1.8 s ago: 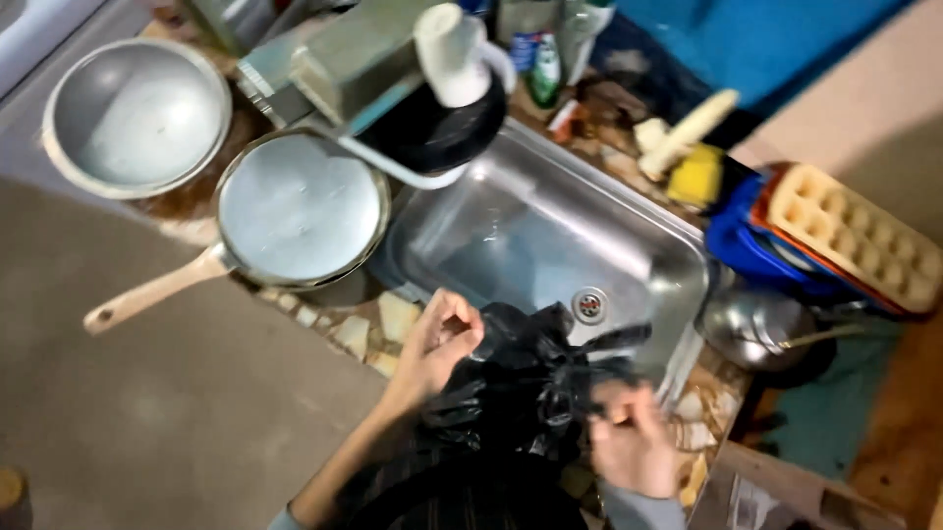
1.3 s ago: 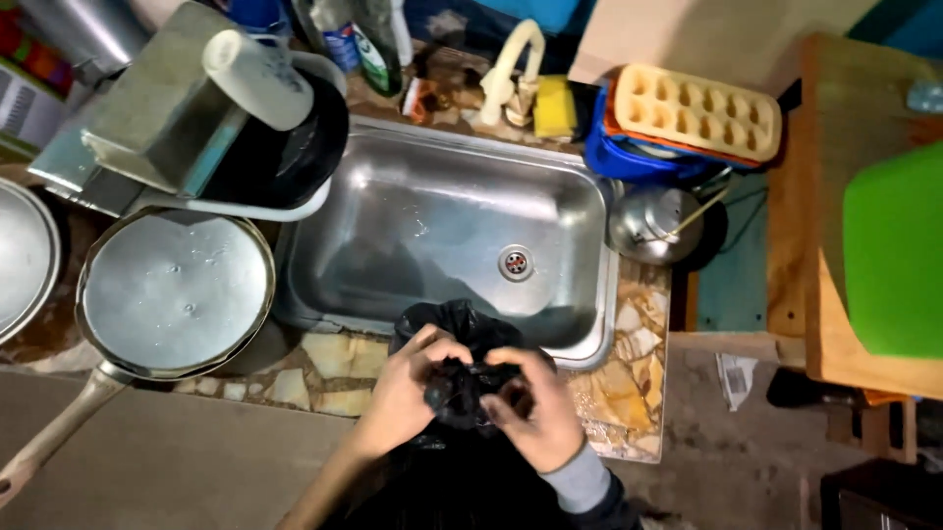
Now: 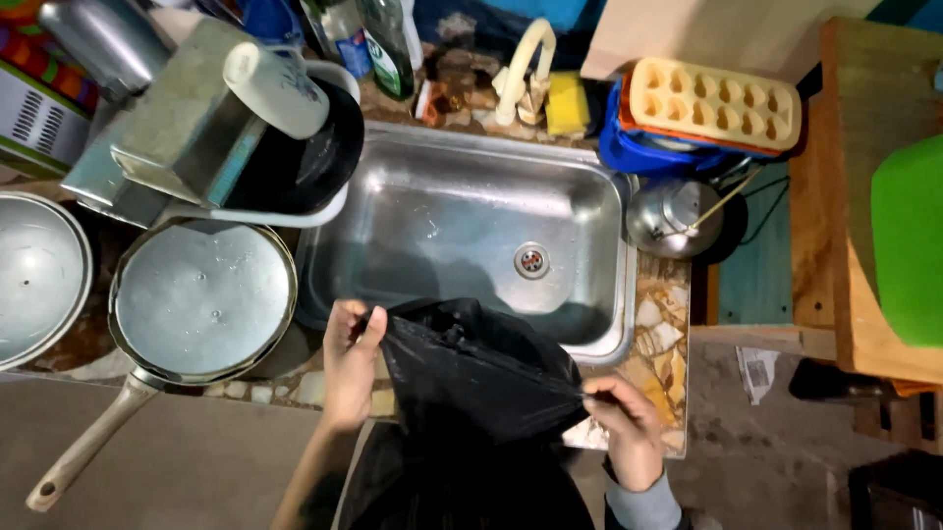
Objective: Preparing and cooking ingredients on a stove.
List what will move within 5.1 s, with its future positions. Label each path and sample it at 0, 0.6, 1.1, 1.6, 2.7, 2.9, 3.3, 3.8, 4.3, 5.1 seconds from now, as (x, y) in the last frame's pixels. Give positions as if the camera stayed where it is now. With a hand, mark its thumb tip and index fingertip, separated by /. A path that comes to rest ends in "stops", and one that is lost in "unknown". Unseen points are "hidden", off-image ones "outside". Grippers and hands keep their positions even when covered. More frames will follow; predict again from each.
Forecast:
black plastic bag: (474, 375) (486, 365) (488, 365) (488, 375) (513, 362) (494, 356) (494, 359) (492, 359) (494, 369) (433, 336)
left hand: (380, 313)/(367, 325) (398, 353)/(393, 344) (356, 354)/(349, 344) (392, 378)/(394, 309) (436, 452)/(477, 372) (479, 481)/(511, 405) (515, 509)/(527, 418) (504, 404)/(517, 369) (457, 354)/(463, 344) (481, 438)/(478, 419)
right hand: (590, 401)/(588, 386) (689, 431)/(664, 413) (637, 402)/(620, 337) (623, 414)/(612, 374) (549, 446)/(573, 358) (543, 396)/(565, 339) (521, 391)/(503, 354) (521, 406)/(529, 374) (564, 390)/(574, 368) (463, 432)/(482, 375)

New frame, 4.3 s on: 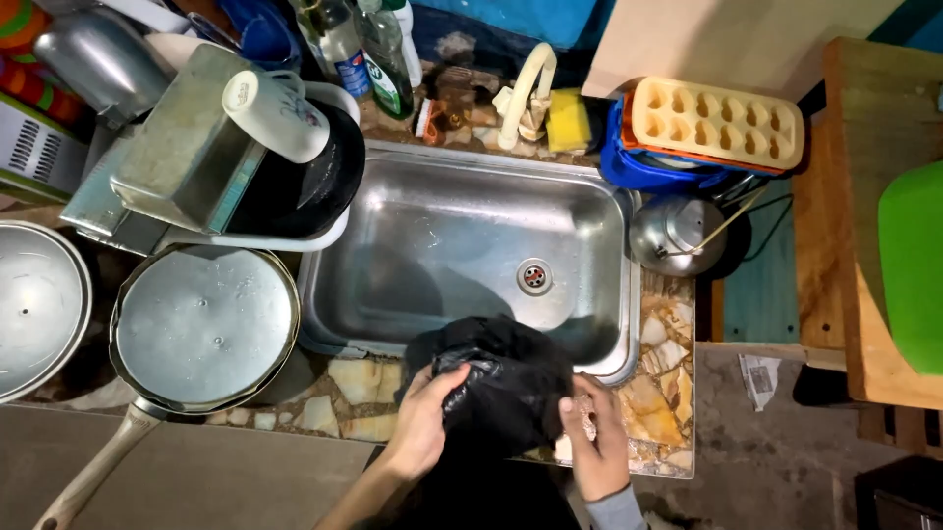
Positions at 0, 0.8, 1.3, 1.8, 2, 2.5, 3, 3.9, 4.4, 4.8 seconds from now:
black plastic bag: (497, 383) (435, 350) (461, 368) (452, 354) (446, 341) (460, 269) (444, 289) (456, 299) stops
left hand: (458, 367)/(465, 358) (483, 453)/(480, 434) (428, 378)/(422, 324) (373, 274)/(390, 269) (377, 280)/(386, 278) (390, 268)/(396, 270) (378, 291)/(393, 287) (396, 363)/(380, 333) (387, 485)/(392, 468) outside
right hand: (567, 403)/(577, 381) (465, 447)/(483, 389) (512, 434)/(501, 412) (536, 379)/(530, 363) (513, 337)/(510, 321) (520, 235)/(514, 225) (507, 268)/(500, 255) (502, 404)/(498, 385) (454, 494)/(440, 482) outside

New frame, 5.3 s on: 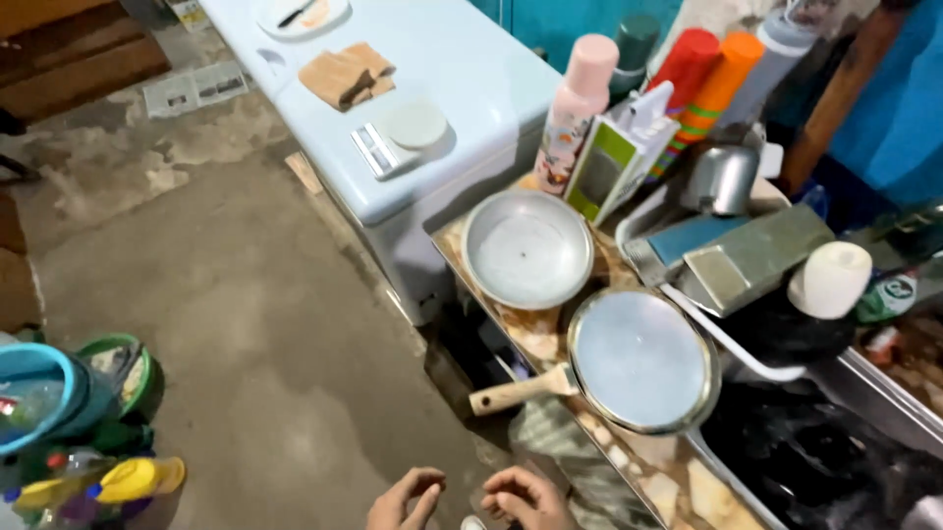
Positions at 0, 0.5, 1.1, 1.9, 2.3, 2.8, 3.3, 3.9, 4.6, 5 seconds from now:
left hand: (437, 486)/(438, 478) (393, 447)/(397, 448) (381, 446)/(390, 447) outside outside outside unknown
right hand: (502, 489)/(492, 486) (462, 423)/(455, 419) outside outside outside outside unknown

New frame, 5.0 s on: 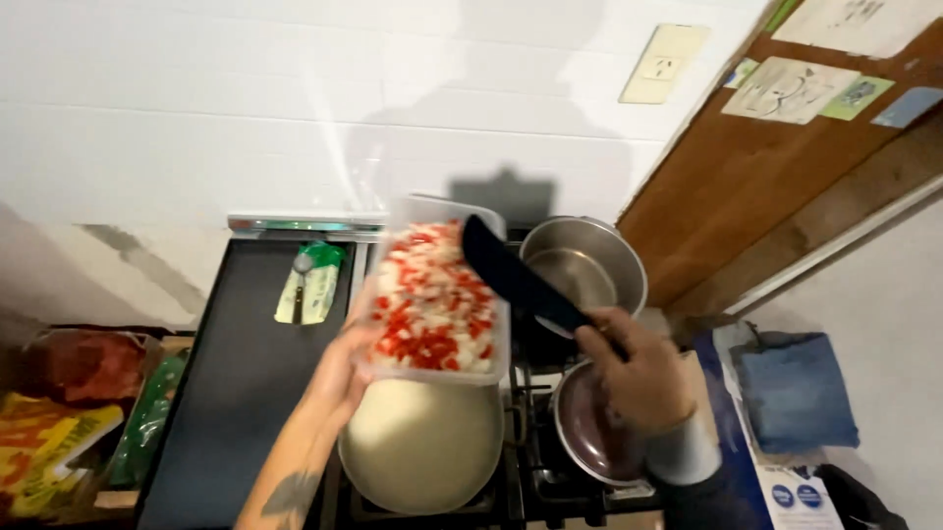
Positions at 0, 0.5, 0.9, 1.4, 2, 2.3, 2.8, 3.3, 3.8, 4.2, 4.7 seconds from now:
clear plastic container: (438, 291) (558, 286) (569, 282) (579, 289) (565, 280) (571, 278) (569, 291) (571, 284) (567, 274) (565, 269) (573, 261)
black spatula: (528, 287) (649, 322) (627, 304) (607, 280) (659, 253) (629, 280) (579, 261) (588, 266) (586, 274) (584, 281) (595, 250)
chopped onion and red pepper: (433, 302) (562, 281) (577, 275) (587, 274) (579, 268) (587, 256) (577, 288) (583, 283) (610, 260) (596, 261) (600, 286)
left hand: (378, 332)/(382, 280) (530, 268)/(529, 250) (547, 266)/(545, 253) (560, 265)/(547, 245) (551, 254)/(533, 239) (555, 246)/(545, 240) (560, 258)/(541, 249) (557, 246)/(553, 252) (566, 236)/(554, 226) (568, 223)/(556, 222) (594, 216)/(585, 219)
right hand: (584, 337)/(583, 315) (677, 342)/(662, 319) (641, 325)/(633, 312) (629, 297)/(626, 292) (696, 272)/(694, 262) (636, 302)/(628, 289) (591, 282)/(598, 280) (602, 291)/(612, 295) (592, 306)/(601, 299) (594, 305)/(606, 299) (597, 265)/(603, 256)

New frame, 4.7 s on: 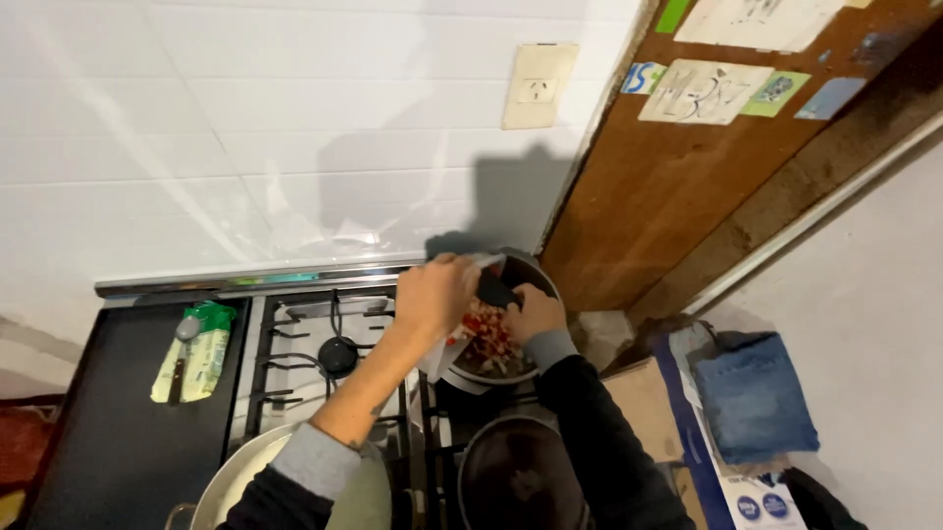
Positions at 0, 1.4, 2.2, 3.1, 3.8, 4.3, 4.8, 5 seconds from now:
clear plastic container: (457, 319) (457, 312) (467, 294) (461, 292) (445, 300) (443, 303) (444, 291) (432, 283)
black spatula: (497, 293) (488, 321) (504, 323) (488, 321) (494, 314) (480, 306) (454, 290) (471, 304)
left hand: (471, 269)/(465, 271) (496, 243)/(479, 258) (500, 269)/(480, 266) (468, 258)/(458, 252) (394, 278)/(376, 269) (423, 248)/(406, 239) (459, 230)/(448, 222) (471, 237)/(459, 222)
right hand: (507, 305)/(516, 292) (502, 325)/(509, 311) (510, 328)/(516, 315) (518, 346)/(517, 325) (530, 344)/(526, 326) (509, 336)/(514, 315) (476, 322)/(475, 306) (490, 337)/(500, 325)

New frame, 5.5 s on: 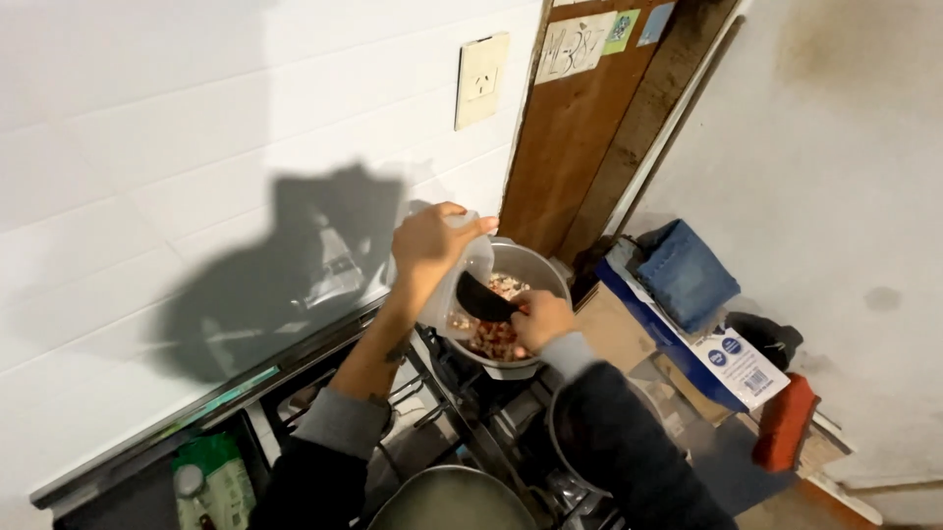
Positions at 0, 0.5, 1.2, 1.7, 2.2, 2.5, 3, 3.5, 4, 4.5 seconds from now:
black spatula: (485, 300) (481, 299) (490, 297) (490, 284) (489, 302) (498, 305) (504, 271) (497, 289) (502, 283) (489, 289)
left hand: (497, 225)/(463, 217) (479, 217)/(445, 213) (482, 222)/(452, 216) (482, 220)/(451, 215) (485, 220)/(459, 216) (482, 218)/(449, 212) (490, 224)/(461, 217) (506, 247)/(479, 227) stops
right hand: (517, 316)/(514, 300) (526, 313)/(512, 294) (541, 308)/(523, 292) (541, 294)/(520, 283) (535, 319)/(516, 304) (526, 321)/(516, 307) (532, 293)/(525, 278) (516, 300)/(514, 285) (515, 317)/(504, 299) (510, 322)/(499, 307)

